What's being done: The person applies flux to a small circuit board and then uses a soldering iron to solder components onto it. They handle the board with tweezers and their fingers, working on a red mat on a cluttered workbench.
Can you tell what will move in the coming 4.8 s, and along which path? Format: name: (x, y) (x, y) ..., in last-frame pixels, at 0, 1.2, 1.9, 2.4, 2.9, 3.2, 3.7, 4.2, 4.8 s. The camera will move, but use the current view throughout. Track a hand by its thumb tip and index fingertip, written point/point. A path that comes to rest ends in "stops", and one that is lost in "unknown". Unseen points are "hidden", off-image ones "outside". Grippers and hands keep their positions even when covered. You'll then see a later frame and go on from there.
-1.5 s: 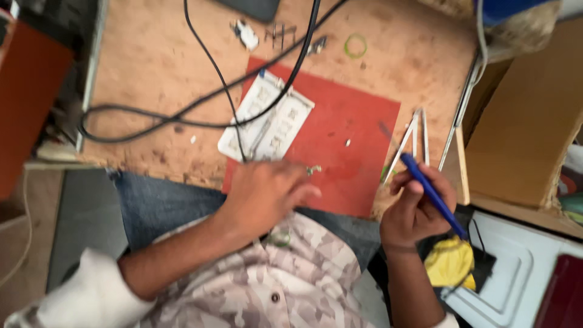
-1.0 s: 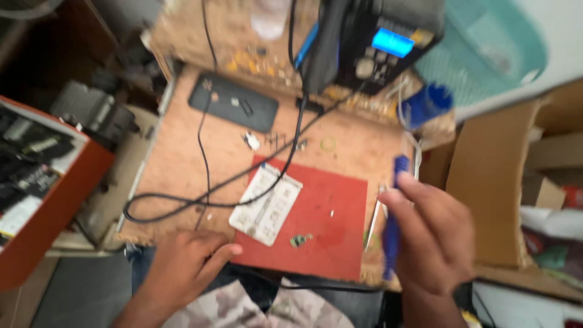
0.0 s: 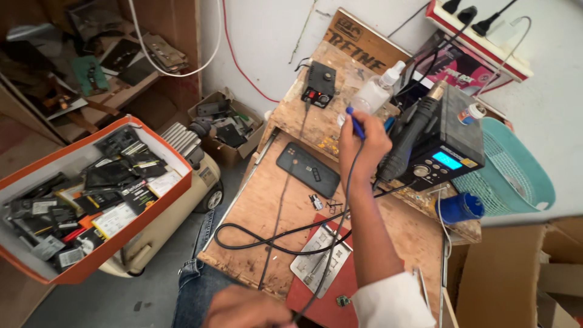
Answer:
blue soldering iron: (355, 123) (346, 134) (337, 130) (335, 141) stops
left hand: (294, 313)/(289, 301) (322, 94)/(326, 71) (327, 100)/(329, 83) (298, 107)/(287, 106) (262, 229)/(248, 239) (271, 232)/(258, 239) (268, 223)/(256, 230) (264, 223)/(250, 230) (267, 225)/(256, 228)
right hand: (351, 118)/(356, 116) (345, 135)/(351, 134) (334, 133)/(341, 130) (307, 294)/(320, 290) outside outside outside outside outside

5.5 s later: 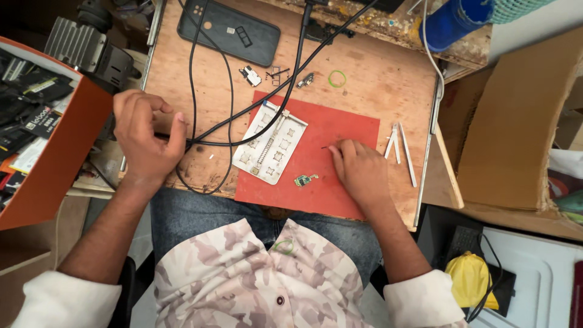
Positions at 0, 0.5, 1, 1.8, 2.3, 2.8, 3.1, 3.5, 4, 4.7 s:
tiny silver component: (334, 160) (332, 163) (344, 183) (331, 189) (336, 178) (333, 170) (322, 155) hidden hidden hidden
left hand: (178, 114)/(164, 115) (277, 163)/(275, 158) (327, 182)/(332, 172) (317, 182)/(325, 176) (324, 185)/(324, 177) (322, 174)/(330, 149) (320, 160)/(328, 148) (314, 159)/(322, 151) (312, 169)/(314, 160) (312, 170)/(313, 162)
right hand: (332, 149)/(343, 149) (338, 163)/(338, 159) (345, 194)/(348, 176) (334, 196)/(340, 179) (350, 178)/(335, 175) (340, 171)/(330, 166) (327, 153)/(320, 150) (336, 160)/(332, 154) (393, 163)/(399, 165) (410, 130)/(413, 124)

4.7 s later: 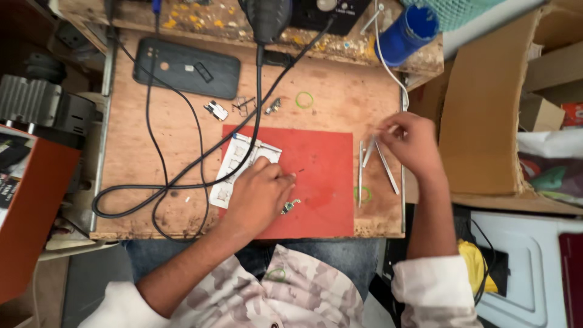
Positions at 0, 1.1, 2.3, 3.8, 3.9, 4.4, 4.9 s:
flat metal file: (369, 150) (476, 75) (404, 94) (298, 183) stops
right hand: (383, 132)/(384, 126) (460, 92)/(464, 90) (416, 115)/(417, 117) (313, 197)/(316, 201) stops

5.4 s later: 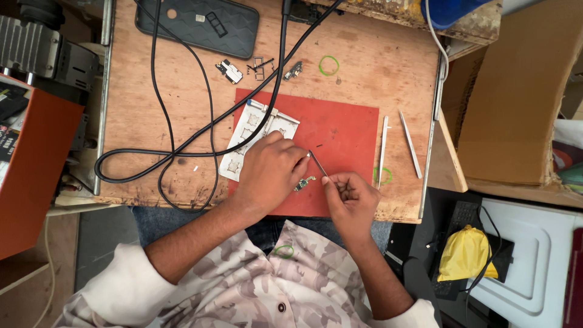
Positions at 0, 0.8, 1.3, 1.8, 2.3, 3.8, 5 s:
right hand: (327, 178)/(329, 183) (326, 178)/(328, 181) (327, 177)/(330, 182) (327, 180)/(330, 187) (329, 181)/(331, 187) (332, 181)/(331, 183) (338, 180)/(337, 181)

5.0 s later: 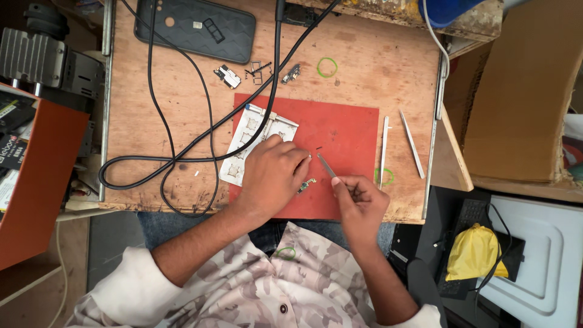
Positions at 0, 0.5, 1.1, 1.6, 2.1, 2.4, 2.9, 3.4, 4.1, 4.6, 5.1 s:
blue soldering iron: hidden hidden outside outside outside outside outside outside (352, 152) (360, 188) (357, 188)
flat metal file: (327, 168) (384, 113) (491, 10) (506, 7) (493, 16) (483, 20) stops
right hand: (339, 180)/(337, 182) (398, 161)/(396, 162) (478, 37)/(477, 40) (504, 39)/(492, 45) (495, 20)/(499, 23) (500, 9)/(500, 14) (368, 123)/(366, 128) (157, 4)/outside (345, 163)/(369, 142) (361, 189)/(362, 186) (361, 190)/(361, 191)

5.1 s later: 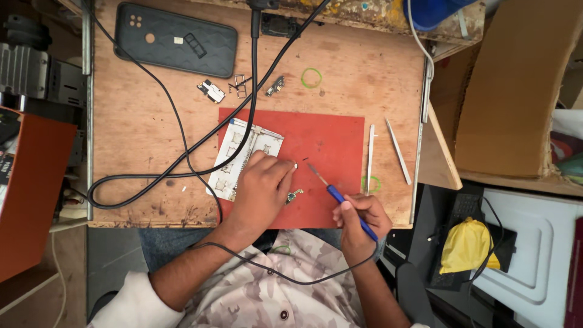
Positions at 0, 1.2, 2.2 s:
blue soldering iron: (343, 202) (451, 227) (382, 212)
metal tweezers: (370, 159) (329, 148) (258, 195)
left hand: (291, 171)/(292, 164) (320, 171)/(311, 160) (268, 196)/(269, 187)
right hand: (348, 202)/(348, 202) (448, 230)/(454, 223) (378, 209)/(380, 196)

